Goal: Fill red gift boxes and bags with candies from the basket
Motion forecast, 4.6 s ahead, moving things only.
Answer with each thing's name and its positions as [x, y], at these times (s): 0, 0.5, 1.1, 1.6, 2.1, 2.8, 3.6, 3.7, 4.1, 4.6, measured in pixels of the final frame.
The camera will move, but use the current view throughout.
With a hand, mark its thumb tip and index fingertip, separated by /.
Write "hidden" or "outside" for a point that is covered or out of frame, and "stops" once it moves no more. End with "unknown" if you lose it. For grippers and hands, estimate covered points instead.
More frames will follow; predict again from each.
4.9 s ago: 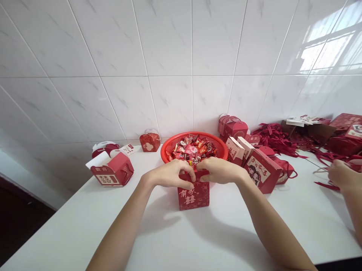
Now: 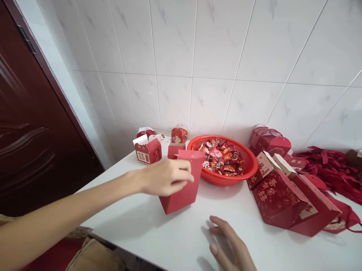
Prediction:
plain red gift bag with window: [182, 185] [197, 193] [223, 200] [218, 198] stops
small bunch of red wrapped candies: hidden hidden hidden hidden hidden hidden [224, 160] [225, 157] [227, 152] [232, 149]
left hand: [185, 179]/[191, 185] [213, 235]/[207, 234] outside/[249, 270] [225, 161]/[226, 162] [213, 177]/[223, 171] [219, 177]/[222, 177] [226, 172]/[231, 159] [227, 169]/[233, 155] [228, 161]/[229, 141] [224, 152]/[227, 144]
right hand: [212, 244]/[211, 219] [222, 197]/[226, 177] [242, 191]/[237, 189] [239, 182]/[233, 178] [248, 180]/[245, 180] [240, 182]/[238, 184] [244, 176]/[242, 179] [247, 168]/[245, 168] [228, 154]/[230, 150] [233, 150]/[239, 151]

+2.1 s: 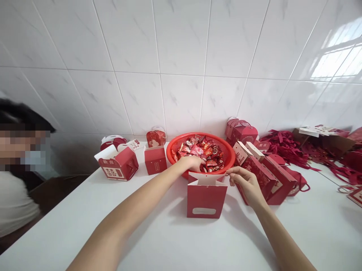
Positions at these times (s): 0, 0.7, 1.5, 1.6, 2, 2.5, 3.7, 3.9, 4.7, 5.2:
small bunch of red wrapped candies: hidden hidden [207, 158] [207, 156] [208, 150] [212, 147] [227, 145] stops
red and gold wrapped candy: hidden hidden hidden hidden hidden hidden hidden hidden [205, 150] [205, 176]
left hand: [199, 177]/[207, 169] [204, 175]/[207, 174] [209, 169]/[213, 156] [211, 167]/[214, 152] [210, 159]/[208, 139] [205, 150]/[207, 142] [204, 175]/[204, 172] [204, 176]/[203, 174] [208, 155]/[208, 149] [209, 178]/[214, 174]
right hand: [230, 174]/[227, 174] [224, 177]/[223, 180] [227, 171]/[225, 173] [228, 163]/[226, 162] [209, 152]/[210, 147] [213, 147]/[219, 147] [230, 148]/[229, 139] [232, 148]/[231, 138] [233, 148]/[231, 138] [232, 149]/[229, 141]

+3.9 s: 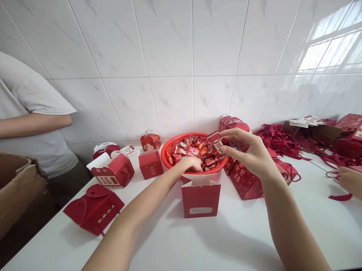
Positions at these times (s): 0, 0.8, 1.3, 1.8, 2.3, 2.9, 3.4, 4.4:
plain red gift bag with window: [201, 198] [201, 198] [201, 198] [202, 197] [202, 197] [206, 205] [207, 197] [201, 194]
small bunch of red wrapped candies: [218, 145] [218, 144] [216, 146] [219, 158] [211, 161] hidden hidden hidden
red and gold wrapped candy: hidden [198, 150] [197, 176] hidden hidden hidden hidden hidden
left hand: [200, 175]/[199, 174] [201, 155]/[201, 149] [200, 178]/[206, 174] [198, 186]/[201, 170] [197, 189]/[201, 168] [198, 195]/[208, 176] [199, 173]/[205, 160] [198, 180]/[204, 170]
right hand: [220, 147]/[219, 138] [221, 147]/[219, 137] [220, 149]/[217, 140] [211, 164]/[206, 157] [201, 165]/[204, 163] [216, 157]/[213, 155] [213, 173]/[204, 164] [204, 178]/[204, 178]

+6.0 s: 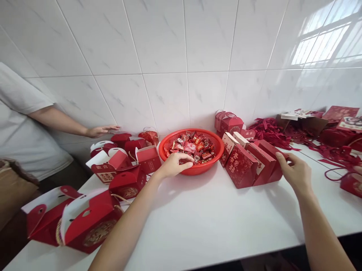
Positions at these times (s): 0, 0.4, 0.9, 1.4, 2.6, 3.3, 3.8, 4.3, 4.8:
red gift box with rounded flaps and red cord handles: [128, 184] [128, 184] [128, 184] [128, 181] [190, 204] [186, 200] [191, 200] [195, 195] [196, 194]
left hand: [193, 164]/[194, 163] [193, 164]/[195, 164] [181, 159]/[184, 158] [131, 172]/[126, 168] [192, 184]/[191, 183] [168, 201]/[180, 182] [176, 201]/[182, 182] [180, 193]/[187, 176] [192, 156]/[191, 155]

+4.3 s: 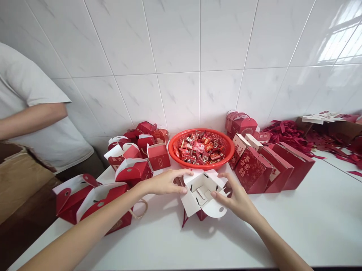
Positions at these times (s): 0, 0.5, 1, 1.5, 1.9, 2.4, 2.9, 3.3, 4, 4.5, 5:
handful of assorted wrapped candies: hidden hidden [210, 145] [220, 137] [222, 141] [226, 138] [226, 142] stops
left hand: [188, 192]/[195, 176] [200, 156]/[200, 155] [207, 144]/[208, 136] [208, 150]/[212, 147] [210, 145]/[213, 138] [213, 152]/[216, 150] [210, 152]/[212, 153] [217, 138]/[212, 141] [215, 138]/[216, 131] [210, 139]/[214, 140] [215, 166]/[213, 161]
right hand: [212, 191]/[217, 180] [215, 150]/[215, 149] [205, 145]/[209, 147] [216, 136]/[218, 137] [220, 135]/[222, 135] [221, 132]/[227, 137] [225, 134]/[226, 135] [224, 135]/[224, 134] [219, 137]/[220, 134] [222, 135]/[223, 134] [223, 135]/[224, 134]

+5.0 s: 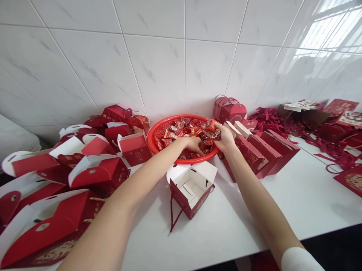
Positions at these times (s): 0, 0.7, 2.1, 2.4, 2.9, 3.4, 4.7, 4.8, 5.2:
handful of assorted wrapped candies: [212, 131] [212, 131] [214, 131] [212, 132] [214, 131] [216, 131] [220, 131] [213, 136] [195, 164]
red and white wrapped candy: hidden hidden hidden hidden hidden hidden [198, 153] [195, 174] [188, 198]
left hand: [203, 157]/[200, 152] [200, 156]/[207, 151] [205, 130]/[200, 134] [208, 131]/[204, 136] [200, 153]/[208, 141] [193, 146]/[201, 137] [200, 153]/[191, 148] [198, 166]/[191, 163] [171, 195]/[171, 184]
right hand: [212, 123]/[213, 122] [212, 123]/[213, 122] [213, 123]/[216, 123] [210, 123]/[215, 123] [214, 122]/[218, 123] [215, 122]/[220, 124] [215, 118]/[215, 117] [209, 125]/[208, 125] [191, 157]/[195, 165]

